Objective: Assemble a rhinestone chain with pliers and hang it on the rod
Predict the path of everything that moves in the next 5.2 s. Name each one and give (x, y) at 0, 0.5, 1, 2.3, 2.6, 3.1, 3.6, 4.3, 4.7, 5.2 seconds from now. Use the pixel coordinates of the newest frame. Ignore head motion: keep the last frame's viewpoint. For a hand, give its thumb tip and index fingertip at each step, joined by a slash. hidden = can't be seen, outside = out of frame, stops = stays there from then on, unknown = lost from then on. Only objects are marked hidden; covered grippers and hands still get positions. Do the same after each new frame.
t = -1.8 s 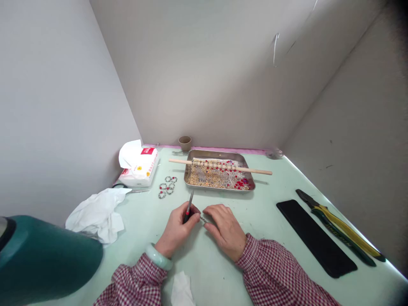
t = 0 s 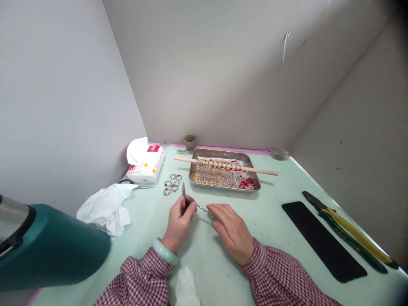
small pliers with black and red handles: (184, 199) (167, 200) (200, 212) (205, 211) (205, 212) (205, 213) (206, 214) stops
rhinestone chain: (203, 210) (191, 200) hidden (220, 204) (220, 204) (219, 206) (220, 207) (219, 211) stops
left hand: (195, 202)/(194, 208) (180, 198)/(180, 201) (208, 214)/(206, 219) (202, 216)/(203, 218) (203, 216)/(203, 217) (207, 218)/(203, 221) (210, 221)/(202, 228) (208, 222)/(204, 226) (206, 222)/(202, 228) (206, 224)/(200, 229)
right hand: (213, 222)/(207, 207) (200, 240)/(199, 208) (210, 221)/(210, 233) (222, 205)/(216, 207) (221, 206)/(215, 208) (222, 210)/(215, 207) (221, 210)/(216, 211) (221, 210)/(216, 216) (219, 210)/(215, 217) (221, 213)/(221, 220)

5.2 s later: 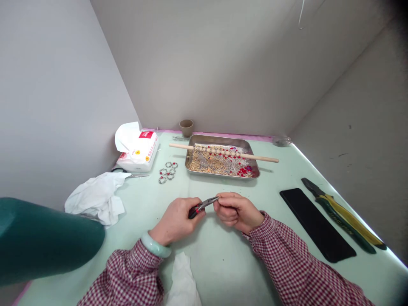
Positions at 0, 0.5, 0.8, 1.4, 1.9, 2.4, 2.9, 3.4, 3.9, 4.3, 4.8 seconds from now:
small pliers with black and red handles: (201, 206) (199, 202) (199, 201) (190, 195) (196, 197) (200, 201) (203, 205) (192, 193) (195, 194) (178, 183) (199, 199)
rhinestone chain: (217, 199) (214, 197) (214, 194) (213, 182) (220, 189) (219, 192) (217, 197) (216, 194) (206, 199) (201, 195) (211, 197)
left hand: (203, 212)/(196, 217) (202, 210)/(198, 216) (201, 208)/(198, 213) (199, 198)/(192, 206) (203, 203)/(197, 210) (204, 207)/(196, 213) (203, 209)/(198, 215) (196, 197)/(198, 190) (205, 200)/(204, 203) (192, 189)/(190, 195) (205, 204)/(203, 208)
right hand: (218, 201)/(217, 209) (217, 196)/(212, 204) (217, 193)/(213, 197) (234, 185)/(226, 172) (215, 202)/(210, 200) (226, 191)/(223, 193) (220, 200)/(214, 202) (220, 195)/(215, 199) (208, 201)/(208, 210) (207, 203)/(206, 200) (217, 193)/(214, 193)

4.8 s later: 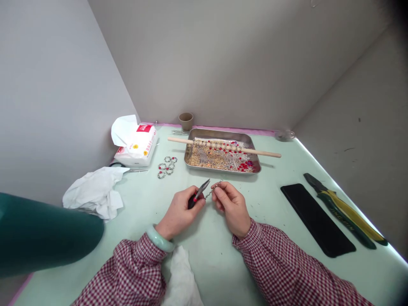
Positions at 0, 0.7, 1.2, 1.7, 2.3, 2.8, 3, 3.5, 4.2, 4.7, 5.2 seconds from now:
left hand: (204, 200)/(202, 203) (210, 204)/(209, 207) (211, 203)/(207, 208) (205, 203)/(206, 197) (203, 201)/(206, 197) (203, 201)/(204, 198) (205, 201)/(205, 194) (209, 204)/(210, 203) (208, 205)/(210, 201) (209, 208)/(205, 212) (191, 197)/(195, 195)
right hand: (216, 188)/(213, 188) (214, 190)/(213, 191) (216, 189)/(212, 196) (220, 186)/(216, 193) (216, 189)/(213, 192) (215, 189)/(213, 194) (216, 189)/(212, 193) (217, 192)/(209, 196) (216, 191)/(210, 198) stops

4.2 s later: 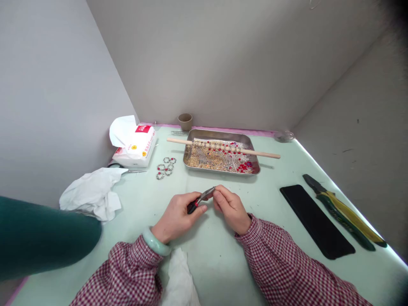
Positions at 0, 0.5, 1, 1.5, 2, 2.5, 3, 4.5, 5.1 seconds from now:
small pliers with black and red handles: (201, 198) (201, 199) (199, 193) (199, 198) (190, 189) (195, 193) (191, 192) (191, 193) (183, 185)
rhinestone chain: (212, 192) (213, 194) (211, 193) (209, 193) (206, 193) (208, 191) hidden (204, 209) (196, 202)
left hand: (207, 206)/(209, 202) (208, 209)/(204, 213) (190, 198)/(194, 196) (197, 202)/(199, 204) (202, 199)/(198, 205) (206, 200)/(201, 209) (200, 197)/(200, 198) (201, 195)/(198, 202) (195, 191)/(195, 195)
right hand: (215, 192)/(209, 199) (215, 193)/(210, 203) (215, 190)/(211, 200) (203, 199)/(201, 207) (214, 189)/(208, 188) (208, 192)/(206, 197) (200, 206)/(201, 214) (222, 136)/(222, 144) (200, 201)/(197, 211)

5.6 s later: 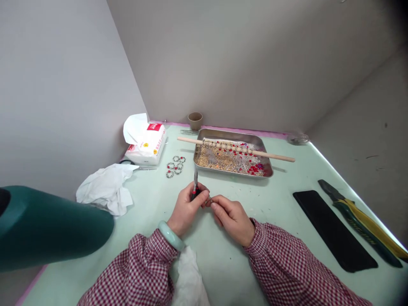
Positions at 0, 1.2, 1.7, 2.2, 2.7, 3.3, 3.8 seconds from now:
small pliers with black and red handles: (195, 184) (208, 195) (206, 197) (207, 198) (208, 198) stops
rhinestone chain: (208, 201) (224, 189) (222, 191) (221, 191) (223, 191) stops
left hand: (209, 192)/(207, 194) (208, 201)/(209, 202) (207, 203)/(210, 205) (207, 203)/(209, 209) (210, 205)/(210, 206) (210, 208)/(208, 209) (210, 209)/(208, 209)
right hand: (213, 206)/(205, 206) (225, 194)/(220, 205) (224, 195)/(218, 205) (226, 194)/(217, 195) (227, 194)/(220, 193) (228, 193)/(221, 197) (226, 194)/(220, 199)

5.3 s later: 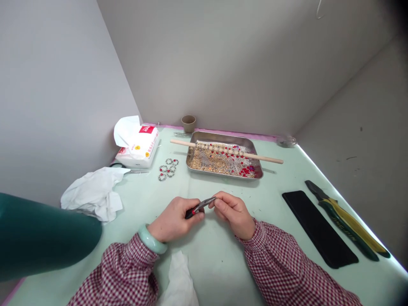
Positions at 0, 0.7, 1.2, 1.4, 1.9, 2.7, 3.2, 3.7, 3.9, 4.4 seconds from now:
right hand: (216, 200)/(211, 206) (216, 199)/(211, 207) (215, 199)/(210, 205) (215, 200)/(211, 208) (217, 206)/(217, 215) (216, 199)/(210, 203) (215, 200)/(210, 205) (216, 199)/(211, 203) (216, 198)/(211, 203) (214, 203)/(215, 212)

